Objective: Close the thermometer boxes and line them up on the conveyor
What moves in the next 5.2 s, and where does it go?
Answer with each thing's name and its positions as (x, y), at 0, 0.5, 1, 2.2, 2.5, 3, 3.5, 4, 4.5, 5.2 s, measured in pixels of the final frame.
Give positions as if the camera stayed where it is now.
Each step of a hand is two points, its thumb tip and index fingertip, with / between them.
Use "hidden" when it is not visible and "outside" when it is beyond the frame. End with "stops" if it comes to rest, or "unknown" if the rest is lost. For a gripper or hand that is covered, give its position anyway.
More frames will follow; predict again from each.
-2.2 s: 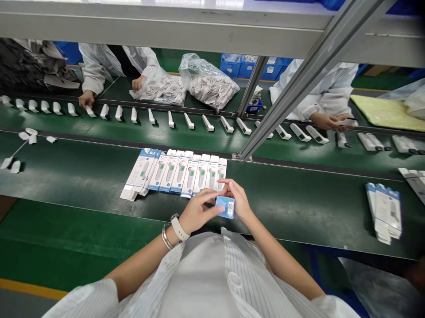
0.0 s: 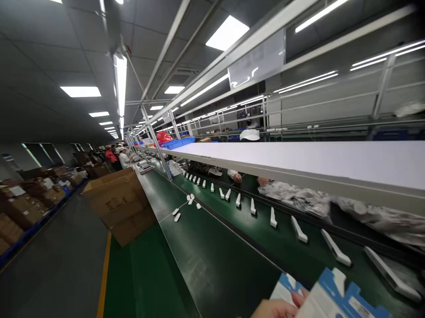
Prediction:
white and blue thermometer box: (332, 300) outside outside hidden hidden outside outside outside outside outside

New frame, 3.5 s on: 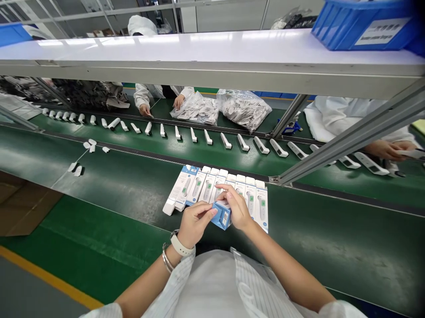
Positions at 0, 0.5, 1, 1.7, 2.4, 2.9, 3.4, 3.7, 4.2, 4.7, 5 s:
white and blue thermometer box: (222, 215) (221, 213) (217, 213) (216, 209) (215, 211) (217, 212) (223, 217) (226, 217) (226, 214) (214, 210) (196, 186)
left hand: (217, 210)/(219, 214) (217, 209)/(218, 217) (215, 204)/(214, 213) (211, 195)/(209, 209) (209, 197)/(208, 211) (207, 198)/(207, 214) (216, 220)/(214, 220) (219, 216)/(216, 225) (218, 216)/(218, 222) (212, 218)/(206, 202) (203, 208)/(191, 199)
right hand: (228, 194)/(216, 187) (223, 192)/(213, 188) (222, 199)/(213, 190) (224, 197)/(217, 188) (223, 194)/(213, 185) (225, 188)/(212, 193) (224, 194)/(216, 194) (218, 197)/(218, 197) (228, 187)/(221, 189) (225, 187)/(226, 166) (261, 192)/(273, 188)

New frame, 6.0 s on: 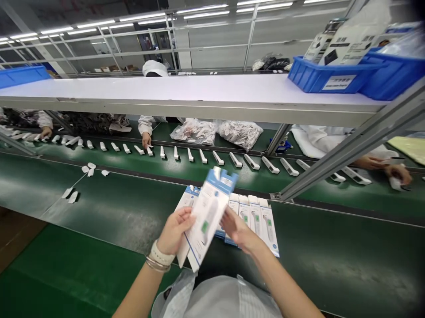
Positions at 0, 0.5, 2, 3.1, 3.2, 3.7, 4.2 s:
white and blue thermometer box: (208, 216) (234, 220) (258, 235) (265, 250) (265, 249) (266, 253) (265, 256)
left hand: (194, 216)/(195, 213) (229, 235)/(230, 227) (247, 230)/(247, 218) (258, 245)/(256, 234) (260, 244)/(257, 233) (261, 244)/(260, 234) (261, 250)/(260, 242)
right hand: (237, 239)/(215, 202) (223, 219)/(222, 208) (268, 229)/(261, 210) (265, 233)/(273, 205) (265, 231)/(273, 205) (270, 232)/(279, 206) (270, 229)/(275, 203)

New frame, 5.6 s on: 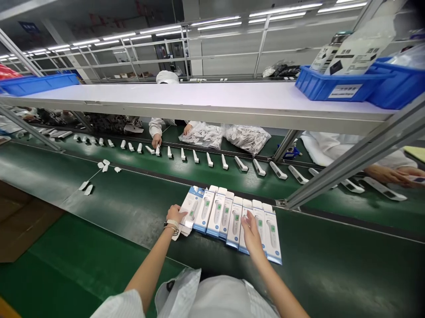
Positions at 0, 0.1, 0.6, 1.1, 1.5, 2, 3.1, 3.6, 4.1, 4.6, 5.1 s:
white and blue thermometer box: (191, 208) (190, 206) (224, 219) (237, 218) (250, 214) (265, 227) (283, 236) (287, 240) (277, 244) (277, 253) (253, 221)
left hand: (187, 213)/(183, 210) (185, 210)/(180, 209) (210, 216)/(211, 214) (234, 234)/(234, 228) (233, 232)/(227, 208) (238, 243)/(234, 211) (254, 252)/(263, 242) (254, 236)/(254, 224) (251, 232)/(252, 223) (262, 264)/(249, 213) (231, 241)/(226, 233)
right hand: (243, 217)/(247, 210) (247, 216)/(251, 210) (229, 230)/(215, 199) (230, 212)/(228, 206) (251, 214)/(248, 197) (254, 225)/(254, 212) (261, 224)/(269, 196) (264, 224)/(264, 196) (262, 220)/(256, 199) (259, 213)/(251, 195) (246, 219)/(248, 211)

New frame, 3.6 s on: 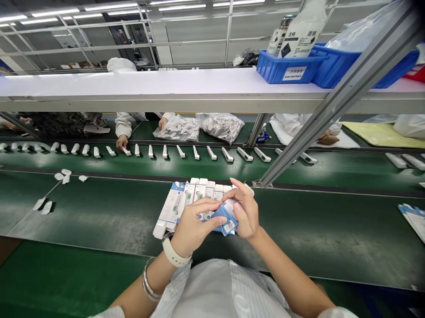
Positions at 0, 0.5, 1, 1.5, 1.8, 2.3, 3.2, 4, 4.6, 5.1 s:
white and blue thermometer box: hidden hidden hidden (221, 205) (205, 204) (206, 199) stops
white and blue thermometer box: (171, 205) (171, 205) (171, 205) (171, 205) (171, 205) (171, 204) (200, 213) (224, 211) (225, 227) (232, 229)
left hand: (227, 219)/(227, 208) (225, 216)/(226, 207) (236, 242)/(222, 199) (212, 227)/(207, 222) (165, 211)/(164, 208) (169, 212)/(165, 210) (213, 244)/(204, 206) (215, 232)/(206, 208) (225, 224)/(226, 206) (232, 251)/(232, 232)
right hand: (235, 205)/(232, 180) (234, 203)/(227, 184) (231, 197)/(223, 181) (224, 204)/(226, 196) (214, 205)/(219, 199) (229, 201)/(235, 196) (195, 233)/(197, 198) (226, 206)/(227, 193) (244, 217)/(242, 191) (244, 223)/(251, 191)

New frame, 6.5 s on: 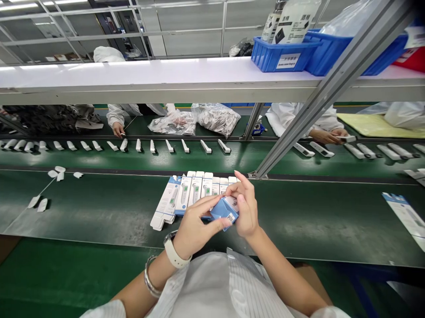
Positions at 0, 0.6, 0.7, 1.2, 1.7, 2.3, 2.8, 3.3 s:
white and blue thermometer box: (224, 211) (232, 198) (226, 201) (217, 200) stops
white and blue thermometer box: (167, 200) (167, 200) (167, 200) (170, 194) (181, 195) (205, 198) (211, 197) (233, 207)
left hand: (230, 220)/(227, 198) (218, 223)/(213, 213) (194, 211)/(191, 206) (174, 202)/(164, 198) unknown
right hand: (240, 195)/(236, 172) (230, 197)/(230, 192) (225, 197)/(226, 192) (231, 199)/(231, 197) (229, 193)/(228, 188) (198, 216)/(200, 189) (217, 199)/(214, 185) (233, 206)/(234, 193)

